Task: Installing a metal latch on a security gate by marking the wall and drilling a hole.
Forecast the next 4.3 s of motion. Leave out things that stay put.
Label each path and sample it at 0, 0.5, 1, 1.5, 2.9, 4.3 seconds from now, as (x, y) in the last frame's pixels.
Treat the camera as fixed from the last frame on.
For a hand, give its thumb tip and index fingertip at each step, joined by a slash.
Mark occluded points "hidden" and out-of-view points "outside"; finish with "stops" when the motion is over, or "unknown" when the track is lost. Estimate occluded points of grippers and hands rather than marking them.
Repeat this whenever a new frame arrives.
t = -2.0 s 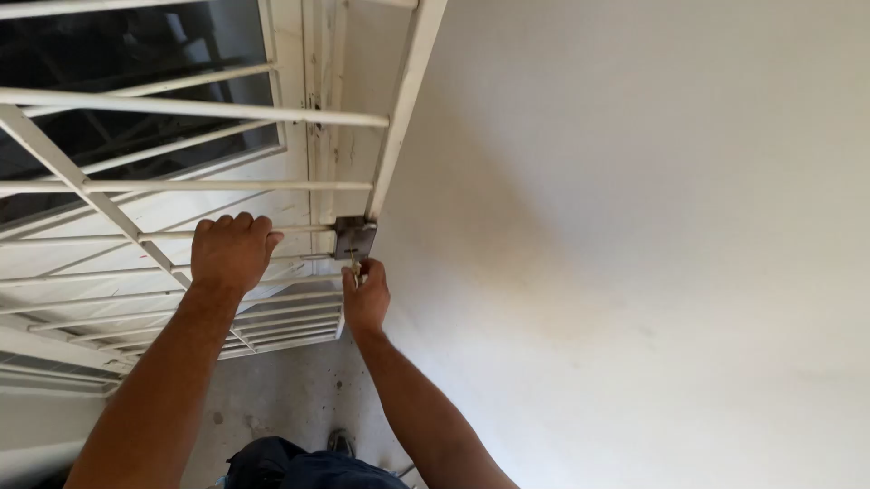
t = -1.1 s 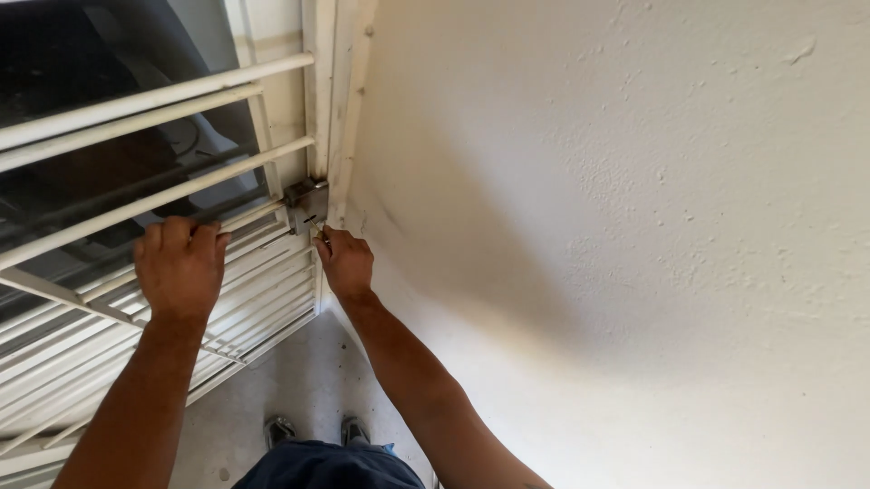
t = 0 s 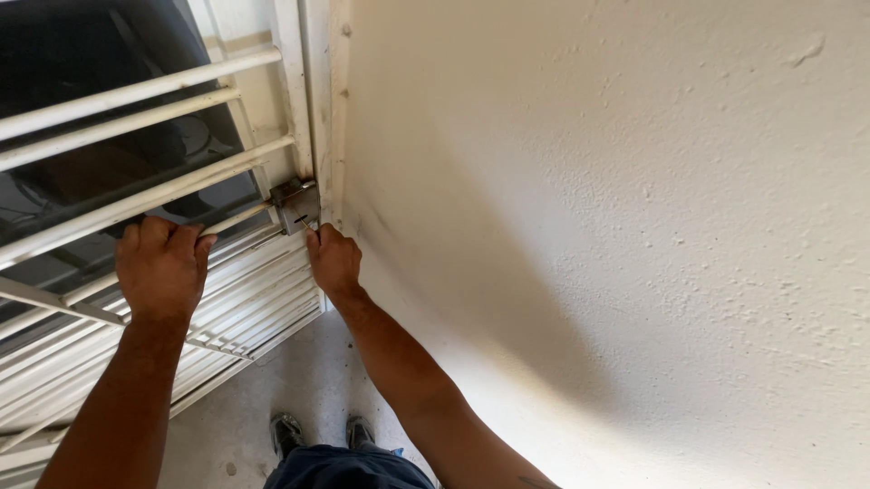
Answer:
white barred security gate: (163, 231) (159, 242) (157, 241) (159, 239) (162, 232) (180, 342)
bunch of keys: (314, 228) (312, 246) (310, 228) (312, 232) (314, 229) (365, 419)
left hand: (211, 236)/(196, 233) (214, 235)/(196, 233) (214, 234)/(196, 232) (214, 234)/(195, 233) (213, 235)/(195, 232) (269, 382)/(263, 373)
right hand: (309, 230)/(320, 245) (318, 223)/(294, 246) (300, 237)/(320, 237) (312, 223)/(302, 243) (308, 232)/(305, 250) outside/(385, 483)

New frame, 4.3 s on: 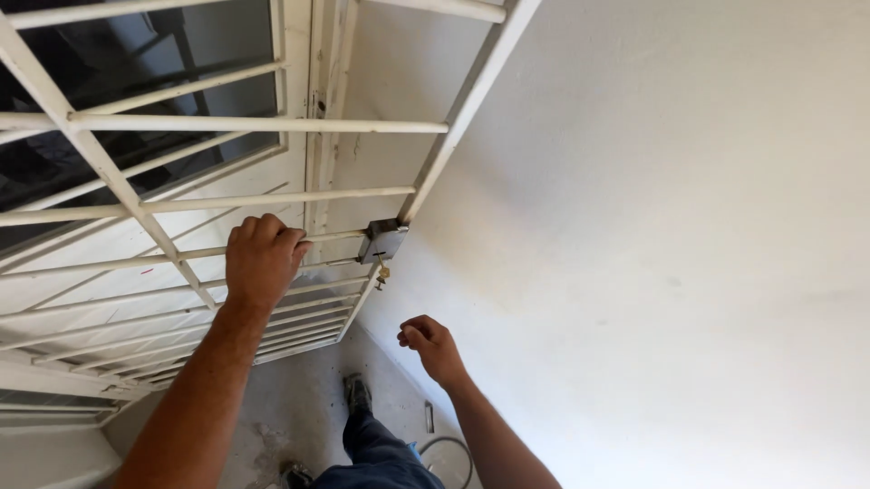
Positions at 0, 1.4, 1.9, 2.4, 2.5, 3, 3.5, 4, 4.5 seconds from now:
white barred security gate: (231, 204) hidden hidden (172, 458) stops

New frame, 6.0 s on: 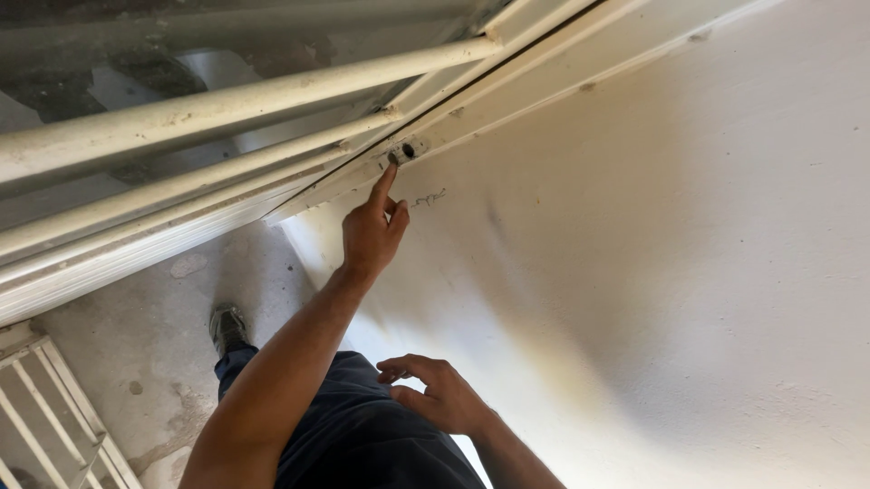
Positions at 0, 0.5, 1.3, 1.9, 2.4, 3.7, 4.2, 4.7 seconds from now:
left hand: (403, 203)/(391, 164) (393, 165)/(392, 163) (391, 167)/(389, 169) (387, 169)/(390, 174) (400, 180)/(394, 150) (390, 182)/(393, 153) (380, 183)/(386, 159) (398, 176)/(386, 163)

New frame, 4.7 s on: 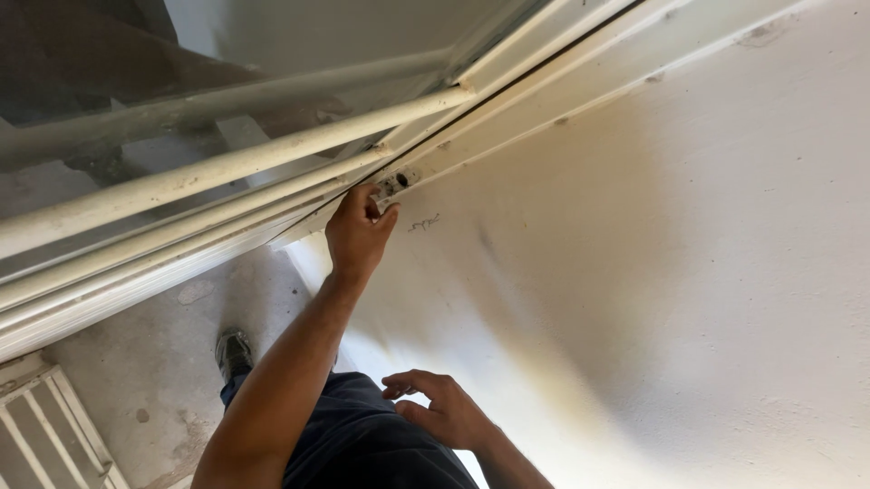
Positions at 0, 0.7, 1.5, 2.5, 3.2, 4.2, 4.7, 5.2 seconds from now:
left hand: (392, 207)/(380, 195) (389, 209)/(384, 205) (348, 308)/(358, 306) outside outside outside outside outside
right hand: (400, 406)/(385, 385) (404, 406)/(388, 385) (413, 400)/(390, 400) outside outside outside outside outside

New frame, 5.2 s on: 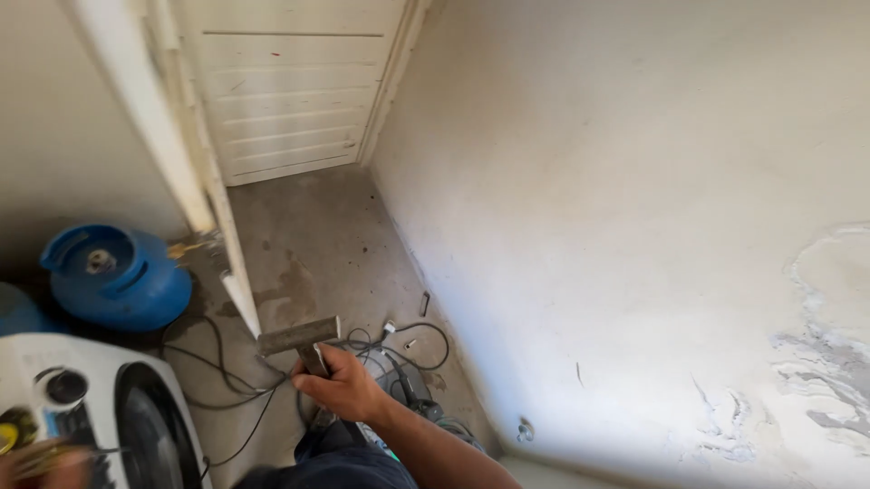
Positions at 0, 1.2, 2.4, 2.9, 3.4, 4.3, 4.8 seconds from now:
metal hammer: (306, 345) (411, 35) outside outside outside outside outside
yellow and black screwdriver: (54, 458) (391, 3) outside outside outside outside outside
left hand: (80, 466)/(75, 454) (398, 17)/(397, 5) outside outside outside outside outside
right hand: (295, 379)/(299, 377) (411, 111)/(418, 117) (404, 5)/(406, 23) (414, 4)/(420, 24) (418, 4)/(417, 32) outside/(419, 24) outside/(409, 12)

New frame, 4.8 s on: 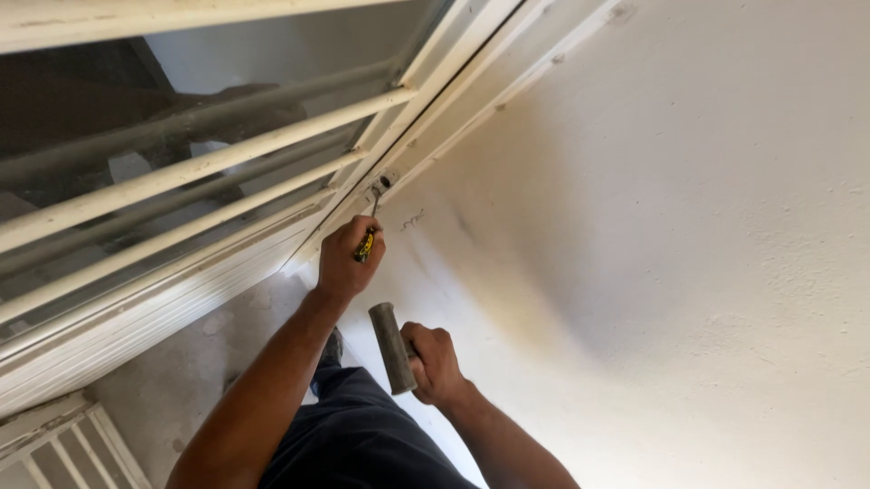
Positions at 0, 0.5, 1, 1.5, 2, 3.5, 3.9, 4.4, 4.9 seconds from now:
metal hammer: (397, 349) (400, 341) (382, 303) (385, 353) (414, 353) (435, 272) (473, 246) (405, 314) (452, 259)
yellow and black screwdriver: (367, 238) (384, 237) (380, 238) (372, 240) (376, 237) (387, 202) (337, 219) (348, 211) (374, 194)
left hand: (379, 234)/(376, 231) (391, 231)/(388, 229) (388, 234)/(384, 228) (382, 233)/(380, 233) (386, 232)/(383, 229) (401, 199)/(384, 200) (357, 215)/(351, 224) (363, 210)/(364, 207) (393, 196)/(378, 193)
right hand: (412, 367)/(399, 351) (417, 357)/(404, 337) (394, 321)/(399, 315) (404, 368)/(400, 350) (429, 364)/(405, 340) (433, 276)/(433, 286) (479, 269)/(467, 291) (418, 335)/(417, 349) (451, 287)/(449, 305)

